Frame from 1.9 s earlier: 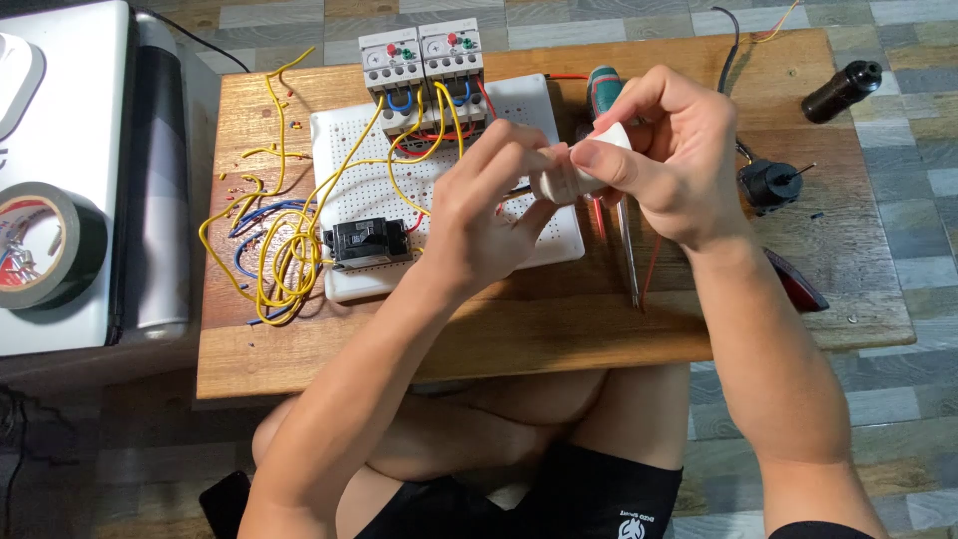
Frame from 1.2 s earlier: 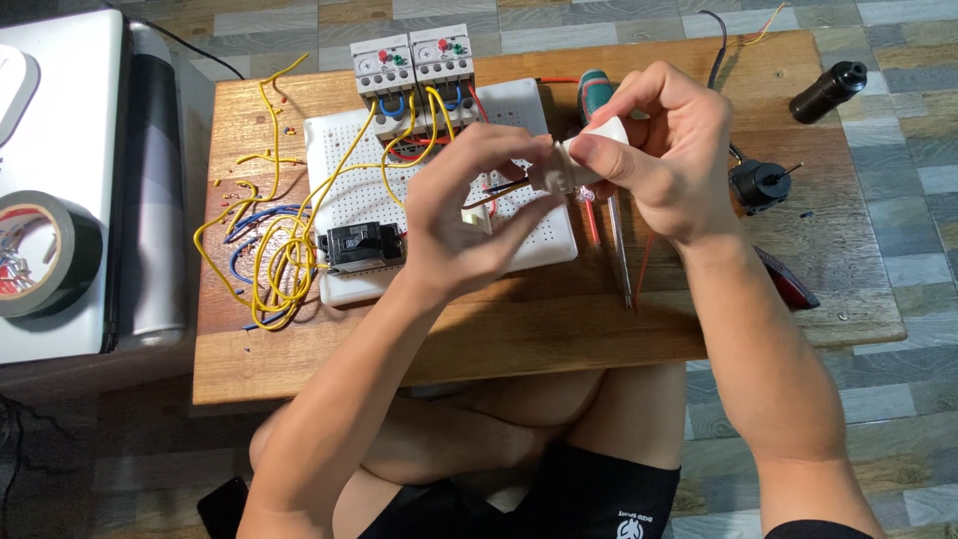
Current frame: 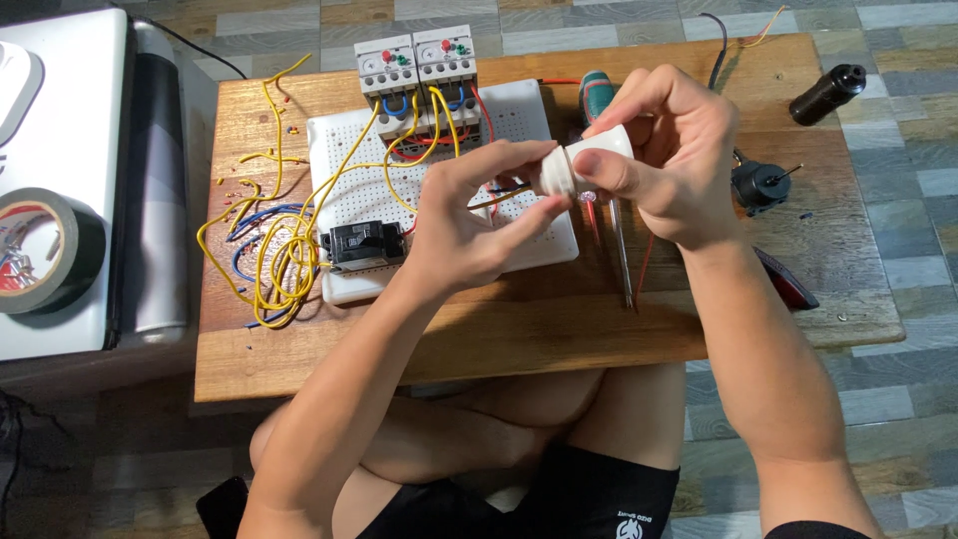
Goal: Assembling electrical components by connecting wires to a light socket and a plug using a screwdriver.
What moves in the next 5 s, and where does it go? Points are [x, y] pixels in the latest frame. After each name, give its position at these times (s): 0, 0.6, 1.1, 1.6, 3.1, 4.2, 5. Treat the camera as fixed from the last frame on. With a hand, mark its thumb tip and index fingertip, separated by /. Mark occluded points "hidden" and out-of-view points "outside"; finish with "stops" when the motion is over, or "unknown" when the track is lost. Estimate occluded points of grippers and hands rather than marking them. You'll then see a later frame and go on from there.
white light socket: [587, 162] [572, 171] [573, 166] [577, 165] [561, 162] [563, 146] [505, 169]
left hand: [560, 205]/[559, 156] [566, 211]/[556, 155] [558, 201]/[555, 144] [565, 201]/[567, 146] [564, 207]/[555, 138] [548, 187]/[538, 132] [544, 196]/[520, 135]
right hand: [584, 167]/[611, 134] [574, 188]/[597, 142] [582, 182]/[600, 135] [579, 153]/[597, 133] [564, 173]/[576, 121] [555, 166]/[569, 107] [556, 160]/[573, 107]

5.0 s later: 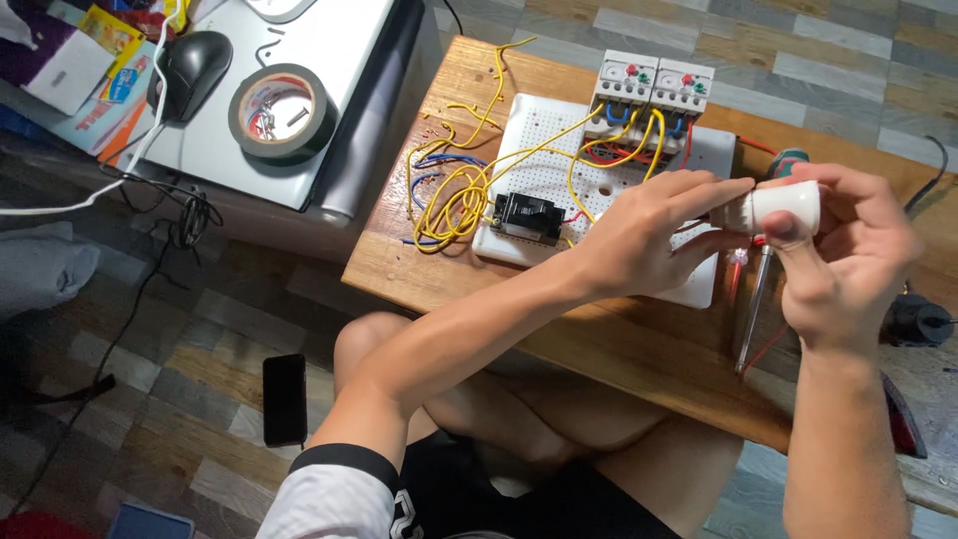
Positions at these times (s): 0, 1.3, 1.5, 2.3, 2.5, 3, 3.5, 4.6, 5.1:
white light socket: [771, 208] [770, 259] [732, 304] [700, 328] stops
coiled yellow wire: [449, 202] [449, 202] [449, 202] [449, 220] [454, 216] [453, 212] [457, 223] [382, 255] [419, 271]
short blue wire: [424, 243] [424, 243] [424, 243] [424, 243] [424, 243] [424, 243] [424, 243] [418, 283] [483, 335]
left hand: [734, 244]/[749, 184] [500, 346]/[496, 316] [416, 299]/[405, 266] [417, 142]/[430, 140] [439, 177]/[422, 149] [412, 142]/[425, 146] [416, 158]/[425, 156] [347, 198]/[351, 170] [393, 210]/[402, 181]
right hand: [763, 218]/[803, 179] [788, 234]/[784, 226] [733, 286]/[728, 261] [704, 263]/[696, 246] [685, 265]/[679, 227] [667, 278]/[676, 222] [687, 279]/[693, 218] [443, 292]/[440, 279] [497, 347]/[486, 321]

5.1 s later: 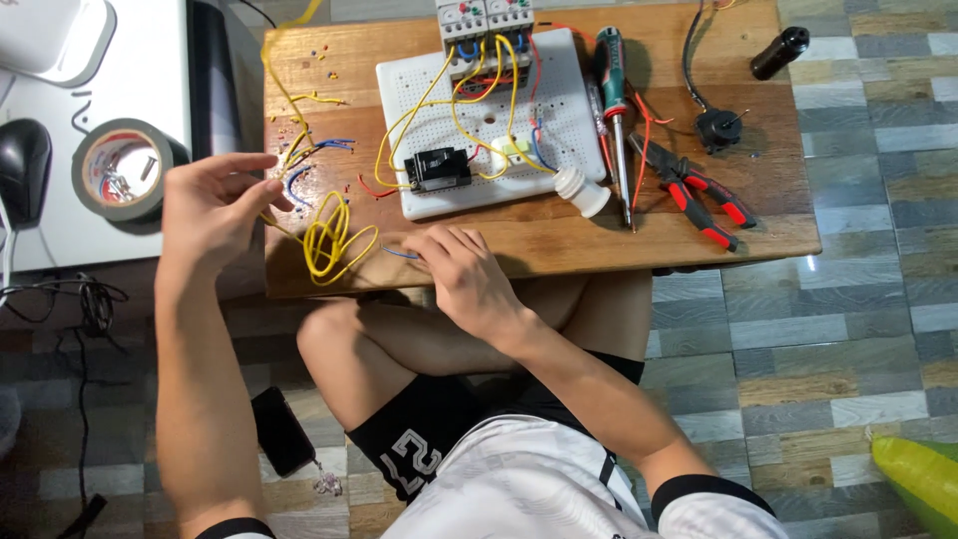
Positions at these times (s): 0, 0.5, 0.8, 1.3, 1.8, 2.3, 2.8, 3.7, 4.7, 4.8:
coiled yellow wire: [329, 237] [349, 221] [357, 233] stops
short blue wire: [404, 253] [481, 255] stops
short red wire: [653, 115] [669, 121] [677, 124] [723, 113] [720, 115] [561, 188] [494, 203] [474, 210] [502, 262] [506, 264]
left hand: [278, 189]/[273, 159] [311, 182]/[293, 166] [321, 192]/[295, 166] [333, 208]/[303, 165] [389, 253]/[368, 204] [563, 234]/[551, 213] [493, 221]/[499, 234] [467, 242]/[476, 252] [508, 283]/[504, 262] [506, 280]/[513, 270]
right hand: [424, 266]/[405, 247] [685, 105]/[673, 86] [686, 126]/[683, 125] [755, 97]/[754, 85] [765, 104]/[759, 78] [580, 155]/[568, 140] [633, 132]/[631, 115] [560, 122]/[572, 52] [498, 253]/[504, 253] [499, 258]/[505, 258]

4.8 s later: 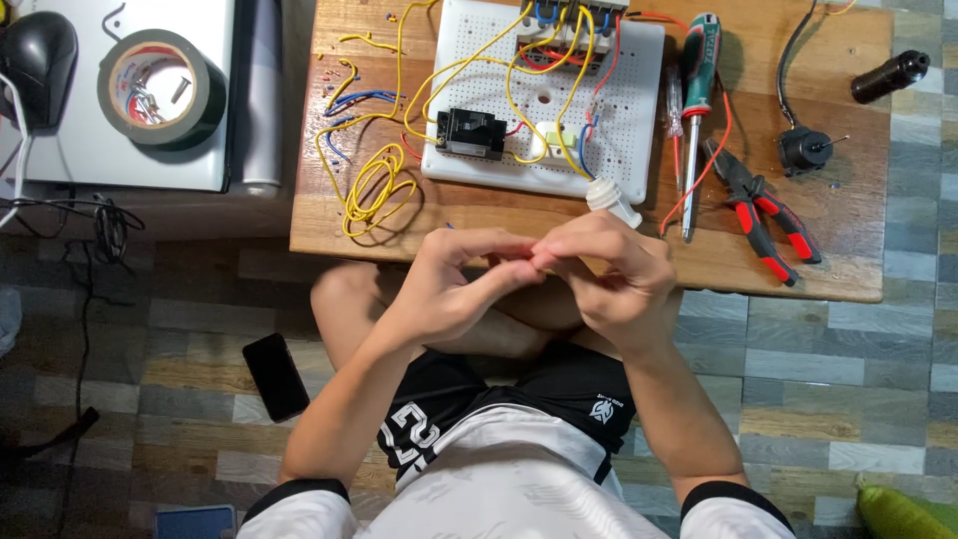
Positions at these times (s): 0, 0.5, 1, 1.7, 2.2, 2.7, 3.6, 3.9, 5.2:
short red wire: [536, 256] [540, 245] [546, 246] [527, 251] [443, 291] [495, 285] [479, 311] [480, 291] [640, 38]
clear tester screwdriver with red cap: [674, 117] [674, 117] [674, 117] [674, 117] [674, 117] [674, 117] [674, 117] [674, 117] [691, 44]
left hand: [533, 275]/[542, 264] [535, 266]/[542, 259] [539, 246]/[537, 253] [515, 261]/[515, 263] [446, 326]/[438, 309] [488, 336]/[490, 309] [478, 349]/[480, 339] [480, 329]/[470, 308] [635, 42]/[645, 33]
right hand: [530, 250]/[538, 252] [552, 233]/[558, 231] [566, 226]/[561, 247] [553, 239]/[546, 255] [627, 273]/[627, 266] [766, 256]/[779, 246] [685, 147]/[684, 137] [666, 81]/[677, 55] [699, 39]/[737, 4]

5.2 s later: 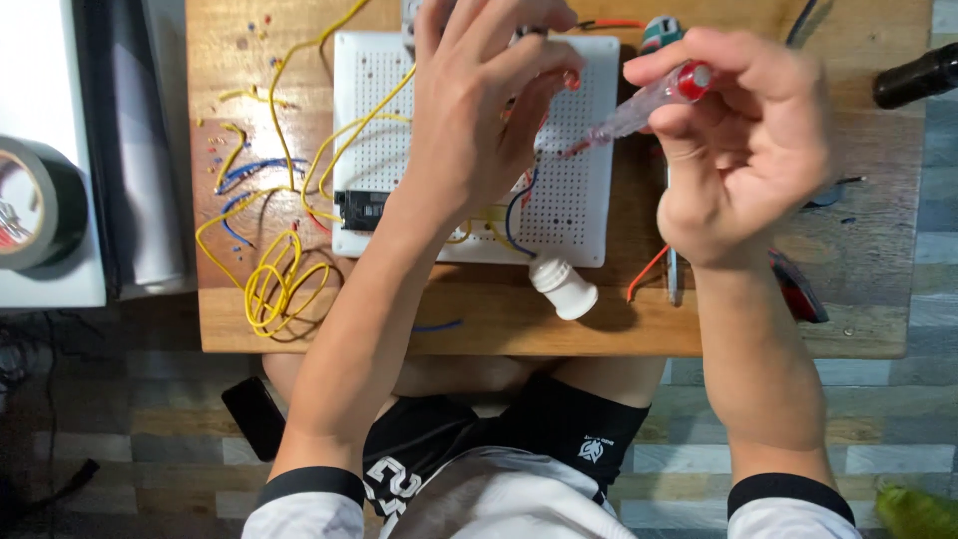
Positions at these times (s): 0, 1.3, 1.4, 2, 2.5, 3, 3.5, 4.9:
short red wire: [569, 79] [596, 47] [593, 49] [593, 46] [573, 55] [626, 63] [663, 49] [597, 71]
clear tester screwdriver with red cap: [636, 109] [581, 119] [584, 120] [574, 127] [574, 125] [574, 125] [574, 98] [572, 71]
left hand: [564, 81]/[574, 76] [552, 141]/[588, 106] [552, 147]/[590, 107] [585, 178]/[589, 111] [590, 158]/[575, 126] [598, 155]/[573, 130] [594, 127]/[578, 80] [568, 90]/[600, 19]
right hand: [652, 96]/[710, 46] [604, 116]/[642, 77] [601, 117]/[641, 81] [581, 122]/[624, 80] [614, 107]/[588, 96] [621, 83]/[638, 58] [637, 68]/[674, 37] [573, 112]/[612, 22]

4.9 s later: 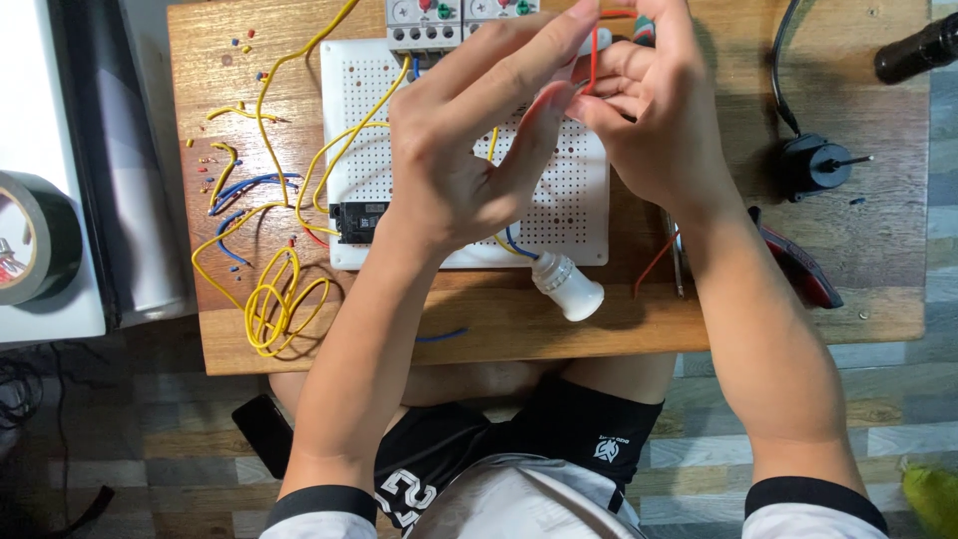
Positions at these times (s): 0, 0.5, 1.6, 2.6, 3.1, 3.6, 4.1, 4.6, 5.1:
short red wire: [593, 63] [586, 69] [566, 68] [555, 79] [551, 88] [559, 82] stops
clear tester screwdriver with red cap: [560, 78] [559, 73] [562, 59] [558, 64] [564, 56] [574, 68] [549, 60] [574, 82] [578, 91]
left hand: [561, 90]/[589, 17] [554, 65]/outside [519, 46]/outside [536, 48]/outside [581, 56]/outside [567, 54]/outside [534, 41]/outside [567, 49]/outside [582, 58]/outside
right hand: [571, 107]/[606, 10] [578, 96]/outside [571, 89]/outside [548, 124]/[558, 63] [552, 127]/[553, 103] [566, 120]/[561, 88] [556, 124]/[561, 89] [570, 124]/[563, 93] [565, 127]/[565, 89]

